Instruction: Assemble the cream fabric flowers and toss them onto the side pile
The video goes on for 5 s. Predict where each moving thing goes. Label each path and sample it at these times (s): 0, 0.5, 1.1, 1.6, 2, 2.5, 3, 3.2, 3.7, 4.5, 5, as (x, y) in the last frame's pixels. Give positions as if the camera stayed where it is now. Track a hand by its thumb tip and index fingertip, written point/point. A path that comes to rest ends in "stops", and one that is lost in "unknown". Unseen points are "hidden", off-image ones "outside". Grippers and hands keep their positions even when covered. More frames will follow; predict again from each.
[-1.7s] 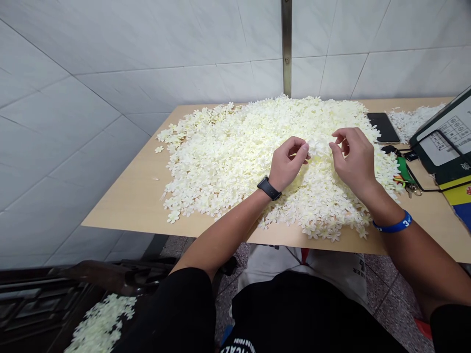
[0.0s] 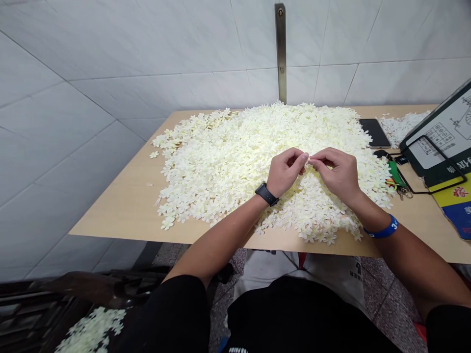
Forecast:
left hand: (313, 154)/(307, 164) (314, 156)/(308, 163) (313, 156)/(311, 161) (315, 158)/(308, 163) (308, 153)/(301, 158) (312, 155)/(308, 161) (313, 156)/(309, 164) (316, 157)/(311, 164) (307, 157)/(306, 163) (296, 158)/(305, 161) (312, 157)/(310, 161)
right hand: (312, 159)/(310, 166) (309, 160)/(312, 163) (314, 157)/(315, 159) (312, 159)/(315, 160) (323, 146)/(325, 160) (314, 157)/(315, 161) (312, 158)/(313, 159) (312, 158)/(313, 159) (316, 156)/(315, 161) (314, 154)/(317, 156) (314, 155)/(315, 160)

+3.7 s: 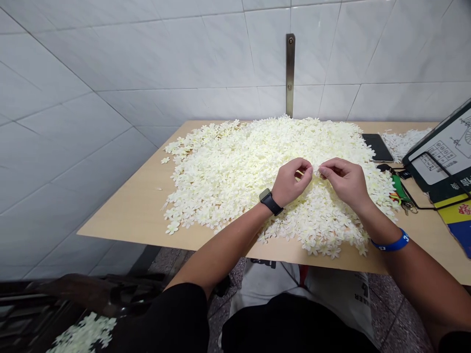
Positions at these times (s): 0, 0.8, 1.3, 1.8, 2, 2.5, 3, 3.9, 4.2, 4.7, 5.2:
left hand: (313, 169)/(311, 174) (302, 169)/(311, 173) (317, 168)/(315, 172) (314, 166)/(311, 171) (314, 165)/(308, 175) (311, 162)/(304, 175) (297, 154)/(295, 165) (315, 168)/(313, 154) (316, 168)/(320, 167) (322, 169)/(313, 175) (320, 169)/(317, 170)
right hand: (321, 168)/(320, 173) (319, 166)/(323, 168) (319, 167)/(320, 172) (315, 170)/(319, 162) (311, 174)/(318, 174) (312, 176)/(313, 170) (315, 171)/(319, 175) (321, 168)/(319, 167) (319, 169)/(317, 165) (314, 175)/(319, 174) (320, 168)/(318, 169)

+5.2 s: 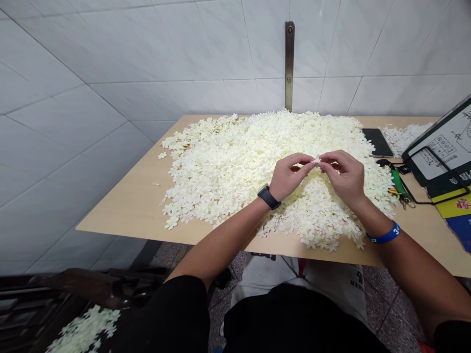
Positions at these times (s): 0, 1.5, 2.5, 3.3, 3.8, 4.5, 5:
left hand: (319, 163)/(316, 165) (309, 159)/(310, 170) (316, 162)/(314, 165) (315, 164)/(313, 167) (318, 164)/(312, 171) (316, 161)/(310, 170) (314, 157)/(306, 173)

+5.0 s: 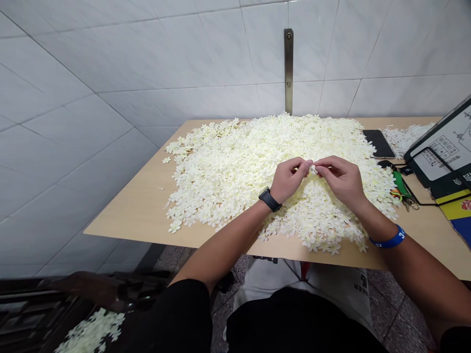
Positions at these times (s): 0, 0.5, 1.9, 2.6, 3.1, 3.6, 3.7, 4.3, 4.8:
left hand: (314, 160)/(306, 175) (319, 165)/(313, 170) (174, 165)/(168, 162) (331, 112)/(335, 118) (398, 127)/(427, 61) (368, 109)/(403, 69) (359, 104)/(396, 72) (333, 97)/(383, 65) (354, 111)/(397, 64)
right hand: (316, 168)/(313, 168) (321, 165)/(321, 169) (333, 164)/(325, 160) (342, 106)/(314, 131) unknown

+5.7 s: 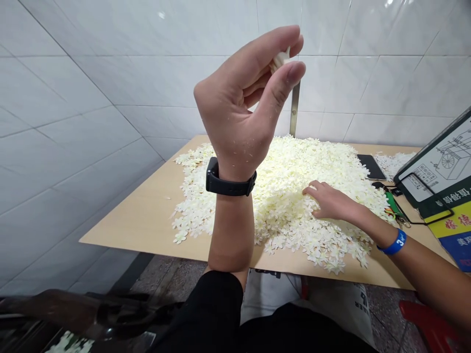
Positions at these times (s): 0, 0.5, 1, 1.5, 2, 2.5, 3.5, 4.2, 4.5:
cream fabric flower stack: (281, 59) (271, 52) (305, 95) (352, 137) (372, 123) (365, 129) (339, 109) (360, 130) (355, 139)
clump of cream fabric petals: (309, 192) (321, 163) hidden hidden hidden hidden hidden hidden hidden
left hand: (299, 79)/(313, 35) (288, 70)/(306, 24) (319, 121)/(324, 81) (348, 142)/(370, 130) (375, 138)/(409, 107) (358, 135)/(383, 122) (348, 118)/(359, 98) (358, 146)/(382, 122) (359, 146)/(392, 123)
right hand: (316, 212)/(304, 197) (320, 170)/(312, 162) (321, 129)/(317, 129) (357, 129)/(344, 154) (377, 122)/(358, 157) (367, 124)/(352, 148) (341, 139)/(341, 140) (365, 125)/(353, 141) (363, 130)/(354, 143)

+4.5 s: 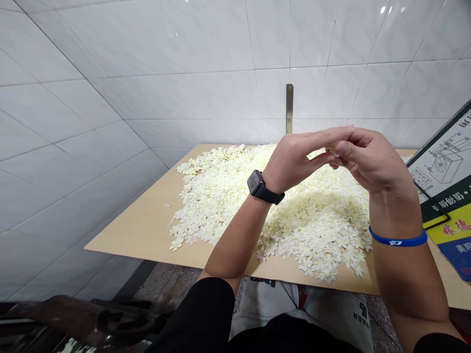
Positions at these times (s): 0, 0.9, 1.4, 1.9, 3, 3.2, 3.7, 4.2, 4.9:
cream fabric flower stack: (330, 148) (335, 143) (334, 128) (324, 128) (331, 130) (332, 131) (333, 132) (322, 123) (321, 124)
left hand: (336, 154)/(362, 132) (328, 144)/(347, 131) (336, 145)/(349, 115) (332, 140)/(341, 115) (336, 140)/(340, 125) (338, 142)/(340, 126) (338, 139)/(343, 128) (319, 127)/(329, 117) (328, 133)/(333, 118)
right hand: (332, 140)/(332, 152) (325, 136)/(325, 150) (333, 129)/(337, 136) (332, 132)/(336, 140) (334, 130)/(335, 138) (334, 130)/(334, 138) (335, 132)/(335, 138) (337, 128)/(337, 141) (328, 137)/(336, 149)

